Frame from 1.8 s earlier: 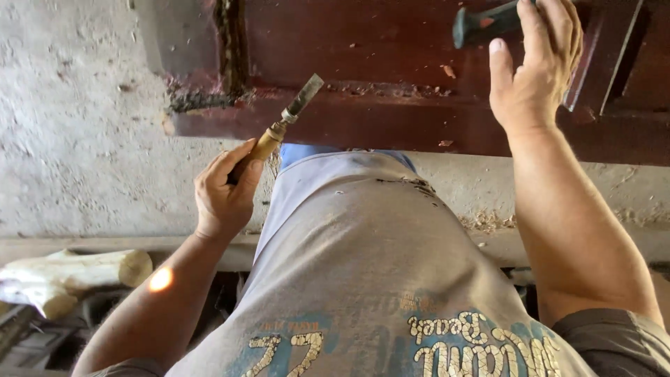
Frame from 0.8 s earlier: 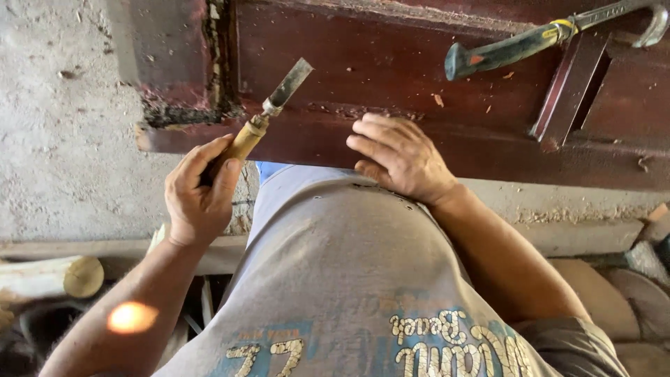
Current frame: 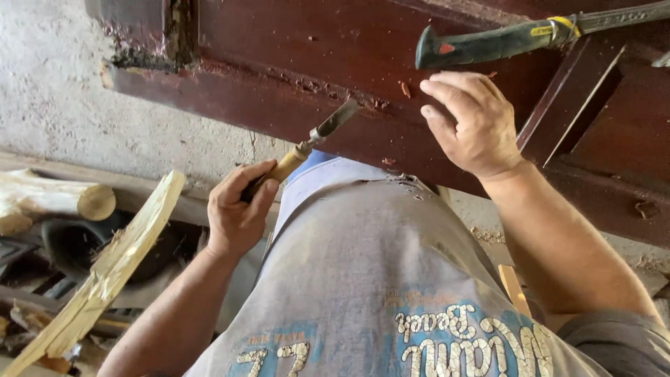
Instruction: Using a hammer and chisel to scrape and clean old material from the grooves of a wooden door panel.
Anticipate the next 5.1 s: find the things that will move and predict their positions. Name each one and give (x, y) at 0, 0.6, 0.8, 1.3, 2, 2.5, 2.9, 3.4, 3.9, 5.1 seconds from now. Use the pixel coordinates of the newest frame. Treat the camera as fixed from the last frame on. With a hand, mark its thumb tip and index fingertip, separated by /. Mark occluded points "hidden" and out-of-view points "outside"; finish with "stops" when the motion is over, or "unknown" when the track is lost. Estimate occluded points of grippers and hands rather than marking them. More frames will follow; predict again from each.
wooden-handled chisel: (300, 152) (289, 130) (311, 142) (451, 142) (444, 131) (443, 130) (443, 127) (444, 127) (450, 127) (463, 128)
left hand: (272, 184)/(270, 165) (366, 168)/(347, 131) (363, 177)/(357, 166) (339, 180)/(338, 177) (372, 218)/(368, 210) (367, 218)/(363, 211) (366, 221)/(361, 216) stops
right hand: (422, 105)/(424, 86) (346, 175)/(345, 109) (353, 167)/(343, 135) (475, 167)/(471, 141) (478, 155)/(458, 130) (482, 152)/(459, 131) (482, 150)/(463, 129) (478, 147)/(461, 129) (483, 149)/(470, 124) (510, 138)/(484, 136)

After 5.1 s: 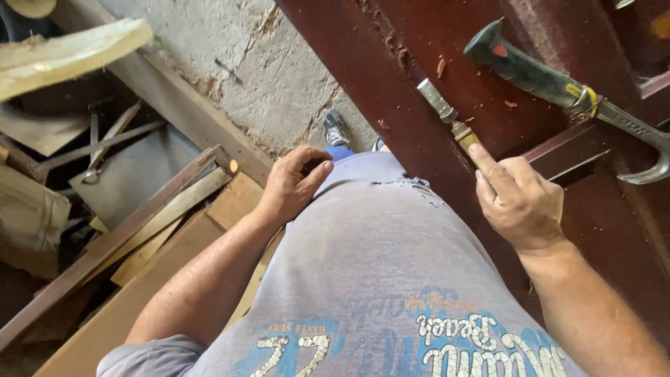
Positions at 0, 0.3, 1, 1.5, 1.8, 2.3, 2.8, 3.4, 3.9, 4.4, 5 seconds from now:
wooden-handled chisel: (462, 132) (460, 138) (470, 139) (344, 69) (285, 17) outside outside outside outside stops
left hand: (331, 166)/(330, 162) (335, 163)/(336, 157) (332, 149)/(332, 143) (294, 61)/(304, 28) (247, 24)/outside (256, 20)/outside outside outside outside outside outside
right hand: (490, 164)/(475, 147) (486, 166)/(473, 150) (483, 179)/(490, 159) (362, 124)/(361, 97) (298, 79)/(296, 50) (320, 41)/(326, 7) (256, 9)/outside outside (352, 16)/(349, 8) (356, 13)/(352, 8) (357, 13)/(353, 8)

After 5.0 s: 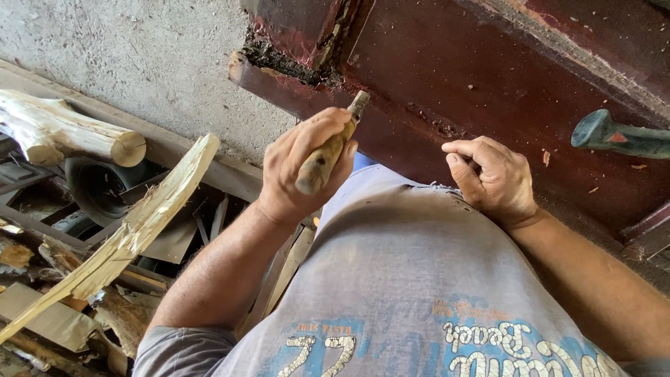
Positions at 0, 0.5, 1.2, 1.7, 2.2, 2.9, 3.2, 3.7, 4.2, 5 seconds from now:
wooden-handled chisel: (337, 136) (333, 149) (339, 162) (323, 168) (289, 206) (276, 214) (274, 206) (281, 185) (280, 172) (270, 162)
small wood splinter: hidden hidden hidden (346, 109) (350, 89) (352, 77) (353, 77) (350, 85) (345, 80) (348, 77)
left hand: (353, 144)/(344, 127) (344, 165)/(338, 148) (353, 176)/(351, 165) (345, 188)/(336, 172) (307, 222)/(293, 206) (292, 223)/(279, 210) (290, 216)/(277, 202) (297, 199)/(286, 183) (294, 186)/(285, 171) (285, 174)/(276, 158)
right hand: (452, 151)/(446, 147) (448, 153)/(444, 148) (439, 164)/(439, 158) (441, 163)/(439, 155) (368, 98)/(371, 87) (366, 76)/(369, 84) (367, 76)/(372, 85) (353, 84)/(358, 87) (354, 80)/(360, 86) (358, 74)/(363, 83)

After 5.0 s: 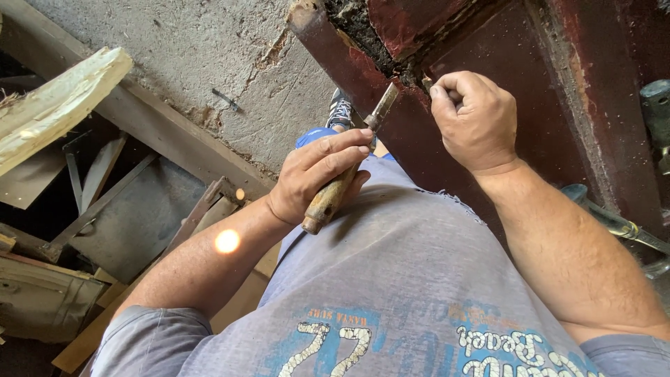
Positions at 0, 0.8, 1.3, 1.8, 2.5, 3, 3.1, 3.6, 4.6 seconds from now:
wooden-handled chisel: (354, 155) (348, 172) (335, 189) (325, 196) (333, 201) (326, 209) (322, 210) (329, 212) (486, 103)
small wood splinter: (428, 84) hidden hidden hidden (449, 97) (449, 90) (453, 89) hidden hidden
left hand: (368, 174)/(366, 154) (358, 191)/(356, 172) (347, 205)/(344, 188) (337, 212)/(334, 195) (344, 215)/(346, 201) (338, 224)/(336, 206) (334, 223)/(332, 207) (342, 227)/(339, 209) (497, 99)/(495, 88)
right hand: (440, 86)/(441, 97) (423, 86)/(425, 71) (422, 80)/(423, 75) (438, 75)/(436, 85) (467, 120)/(468, 110) (449, 95)/(459, 96) (448, 98)/(452, 97) (488, 113)/(490, 88) (485, 185)/(481, 181)

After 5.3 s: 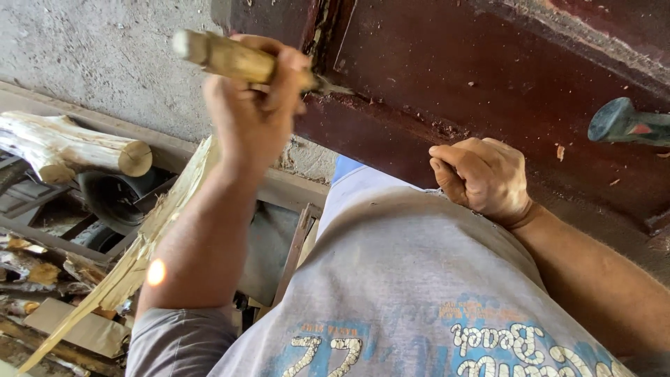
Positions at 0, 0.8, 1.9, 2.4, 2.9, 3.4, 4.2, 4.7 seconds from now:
wooden-handled chisel: (277, 72) (254, 88) (350, 175) (325, 141) (285, 114) (281, 90) (285, 84) (271, 86)
left hand: (286, 52)/(289, 57) (256, 68)/(262, 69) (374, 189)/(363, 173) (321, 152)/(314, 138) (250, 92)/(225, 64) (239, 66)/(228, 72) (270, 85)/(274, 65) (261, 97)/(261, 73)
right hand: (437, 157)/(436, 151) (438, 158)/(434, 154) (436, 167)/(433, 154) (438, 164)/(433, 156) (439, 159)/(438, 154) (445, 160)/(442, 154) (441, 155)/(446, 147) (433, 150)/(449, 138)

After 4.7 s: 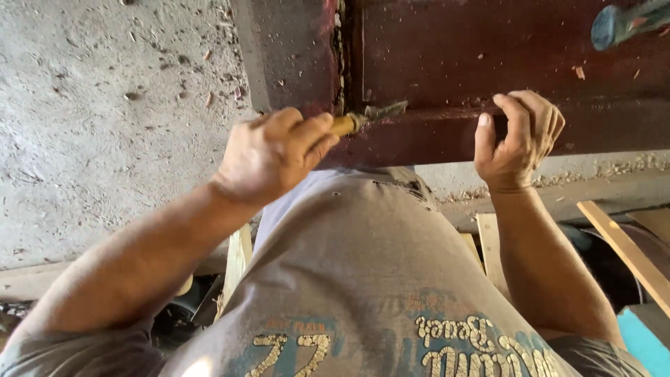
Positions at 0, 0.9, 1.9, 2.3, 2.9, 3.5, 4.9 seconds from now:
wooden-handled chisel: (340, 126) (364, 116) (405, 168) (525, 169) (664, 195) (601, 177) (450, 126)
claw hammer with dark rubber grip: (654, 14) (654, 14) (654, 14) (654, 14) outside (348, 174) (327, 219)
left hand: (338, 137)/(327, 120) (349, 121)/(347, 111) (390, 192)/(397, 172) (607, 154)/(596, 107) outside (383, 235)/(370, 215) (344, 280)/(336, 283)
right hand: (488, 113)/(496, 96) (490, 114)/(509, 91) (439, 174)/(467, 128) (532, 185)/(536, 161) (641, 202)/(653, 190) (574, 188)/(572, 171) (421, 146)/(438, 125)

